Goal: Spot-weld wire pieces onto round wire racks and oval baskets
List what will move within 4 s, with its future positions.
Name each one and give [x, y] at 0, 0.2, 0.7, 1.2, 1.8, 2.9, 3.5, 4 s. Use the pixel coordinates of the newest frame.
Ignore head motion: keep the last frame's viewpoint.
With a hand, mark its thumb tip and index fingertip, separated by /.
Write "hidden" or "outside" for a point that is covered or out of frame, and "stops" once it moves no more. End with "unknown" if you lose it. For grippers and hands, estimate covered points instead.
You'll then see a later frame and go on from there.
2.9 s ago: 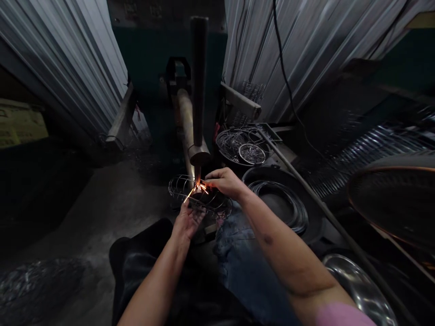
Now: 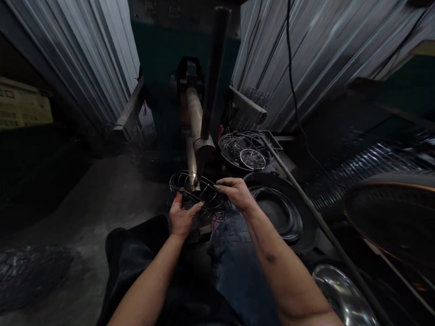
right hand: [213, 187]/[214, 188] [205, 181]/[207, 185] [221, 197]/[218, 195] [216, 189]/[215, 189] [216, 189]/[215, 190] [222, 189]/[220, 186] [217, 190]/[216, 190] [209, 184]/[210, 186]

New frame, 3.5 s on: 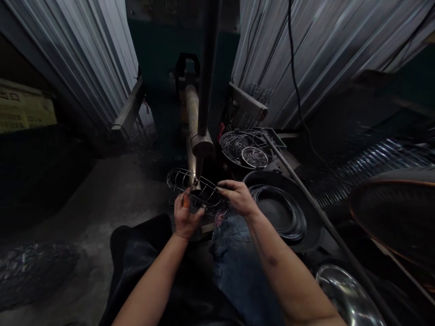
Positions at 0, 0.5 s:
right hand: [217, 189]/[217, 189] [208, 183]/[210, 185]

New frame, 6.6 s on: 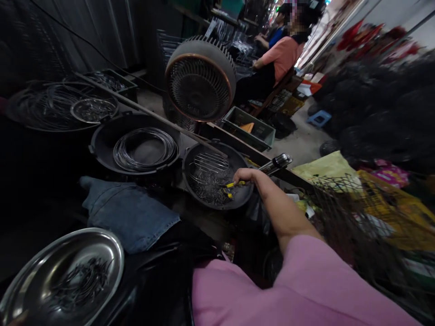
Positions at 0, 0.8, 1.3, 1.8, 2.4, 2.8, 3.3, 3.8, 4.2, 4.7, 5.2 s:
round wire rack: [211, 170] [211, 170] [210, 175] [205, 170] outside outside outside outside outside outside outside
yellow-handled pliers: [231, 187] [253, 203] [266, 212] stops

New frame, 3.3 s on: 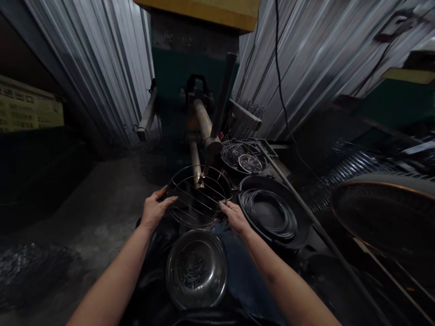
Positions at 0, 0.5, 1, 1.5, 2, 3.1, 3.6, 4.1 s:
round wire rack: [198, 195] [194, 188] [195, 181] [193, 178] [191, 180] [187, 174] hidden hidden
right hand: [218, 201]/[218, 207] [216, 184]/[217, 192] [216, 175]/[219, 182] [209, 241]/[205, 235] [203, 265]/[200, 261] [257, 260]/[254, 256] [251, 259]/[244, 258] [238, 215]/[233, 214]

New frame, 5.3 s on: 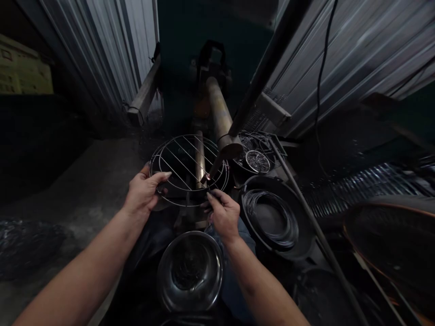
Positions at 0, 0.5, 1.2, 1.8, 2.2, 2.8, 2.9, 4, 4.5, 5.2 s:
short wire piece: hidden hidden hidden hidden hidden [245, 233] [233, 219] [207, 185] stops
left hand: [171, 172]/[163, 167] [174, 167]/[164, 163] [176, 165]/[164, 162] [174, 163]/[165, 160] [174, 163]/[166, 159] [171, 162]/[164, 160] [171, 163]/[163, 160] [177, 166]/[165, 161] [177, 164]/[166, 159] [178, 163]/[165, 157]
right hand: [208, 193]/[207, 192] [208, 189]/[207, 189] [210, 186]/[209, 188] [194, 278]/[188, 275] [193, 279]/[190, 280] [243, 234]/[239, 232] [233, 221]/[230, 220] [209, 188]/[208, 190] [207, 184]/[207, 186] [208, 189]/[208, 189]

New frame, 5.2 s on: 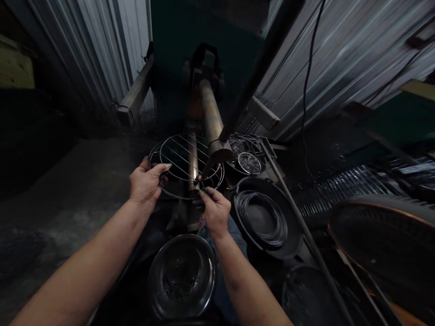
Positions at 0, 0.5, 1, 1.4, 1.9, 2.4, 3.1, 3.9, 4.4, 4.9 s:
right hand: [201, 191]/[201, 191] [203, 201]/[201, 196] [183, 294]/[177, 291] [204, 256]/[201, 258] [201, 195]/[197, 192] [198, 195]/[196, 193] [200, 191]/[199, 192] [202, 188]/[200, 189] [205, 189]/[203, 189] [185, 295]/[180, 292]

